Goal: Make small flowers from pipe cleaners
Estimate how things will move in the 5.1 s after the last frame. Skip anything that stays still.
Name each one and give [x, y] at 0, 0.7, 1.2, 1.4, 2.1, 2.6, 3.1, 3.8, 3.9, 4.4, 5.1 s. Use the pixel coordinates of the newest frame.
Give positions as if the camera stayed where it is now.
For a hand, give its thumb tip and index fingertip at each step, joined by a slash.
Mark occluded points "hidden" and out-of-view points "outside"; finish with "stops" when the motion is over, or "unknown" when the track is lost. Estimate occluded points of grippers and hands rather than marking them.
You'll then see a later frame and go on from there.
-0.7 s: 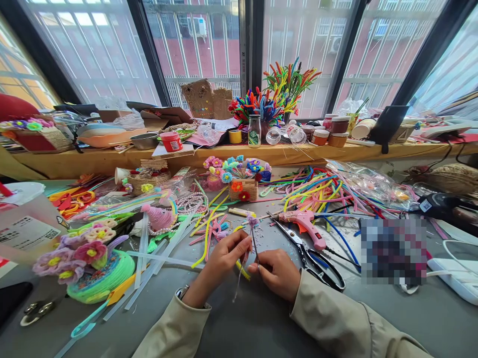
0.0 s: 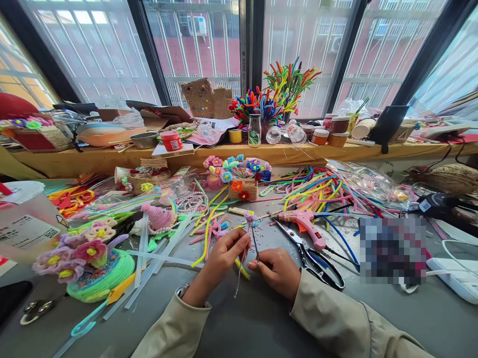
small purple pipe cleaner flower: [249, 220] [248, 219] [211, 210] [234, 252] [234, 252] [234, 259] [241, 267] [247, 269] [244, 267] [242, 262] [245, 268]
left hand: [250, 237]/[248, 250] [251, 237]/[249, 250] [226, 225]/[232, 222] [235, 229]/[237, 219] [240, 231]/[238, 225] [250, 236]/[249, 239] [254, 240]/[252, 246] [256, 244]/[252, 253] [254, 242]/[249, 250] [252, 239]/[245, 247] [255, 242]/[249, 249]
right hand: [247, 263]/[265, 277] [249, 258]/[262, 276] [250, 256]/[259, 276] [250, 254]/[258, 271] [251, 254]/[256, 274] [249, 265]/[258, 272] [250, 262]/[262, 272] [250, 269]/[260, 277] [249, 269]/[260, 277] [246, 265]/[263, 276] [250, 267]/[261, 279]

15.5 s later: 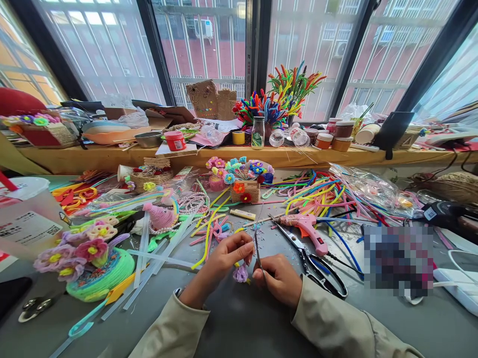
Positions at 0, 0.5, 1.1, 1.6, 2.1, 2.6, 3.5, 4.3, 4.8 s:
small purple pipe cleaner flower: [241, 272] [240, 271] [242, 271] [252, 263] [251, 248] [247, 243] [249, 238] [249, 236] [250, 240]
small thin scissors: [258, 256] [258, 255] [258, 254] [266, 248] [265, 249] [260, 253] stops
left hand: [256, 246]/[252, 252] [253, 244]/[250, 251] [256, 245]/[253, 253] [258, 252]/[256, 253] [252, 240]/[249, 241] [247, 235]/[245, 238] [247, 235]/[247, 234] [248, 235]/[248, 233] [250, 239]/[248, 236]
right hand: [254, 272]/[265, 288] [251, 270]/[268, 286] [249, 267]/[266, 282] [258, 257]/[262, 275] [261, 263]/[258, 274] [249, 264]/[269, 279] [246, 273]/[258, 278] [249, 264]/[268, 279] [247, 273]/[259, 280]

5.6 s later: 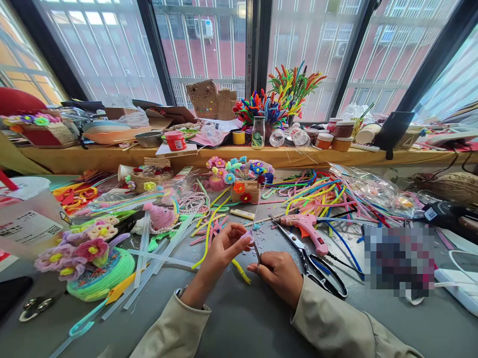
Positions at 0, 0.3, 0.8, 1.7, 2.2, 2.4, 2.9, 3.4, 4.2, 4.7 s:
left hand: [250, 237]/[246, 234] [252, 242]/[246, 237] [254, 244]/[247, 242] [252, 242]/[247, 238] [254, 246]/[248, 240] [255, 246]/[248, 240] [250, 239]/[246, 235] [250, 236]/[249, 236] [252, 240]/[250, 232] [250, 240]/[245, 231]

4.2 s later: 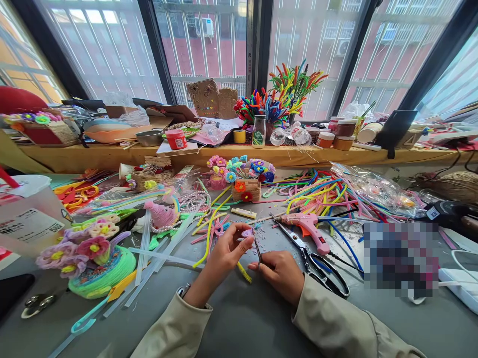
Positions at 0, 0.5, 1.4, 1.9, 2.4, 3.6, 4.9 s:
left hand: [253, 238]/[251, 231] [251, 239]/[246, 230] [252, 238]/[249, 230] [252, 237]/[249, 231] [251, 236]/[247, 231] [254, 241]/[248, 230] [257, 247]/[248, 236]

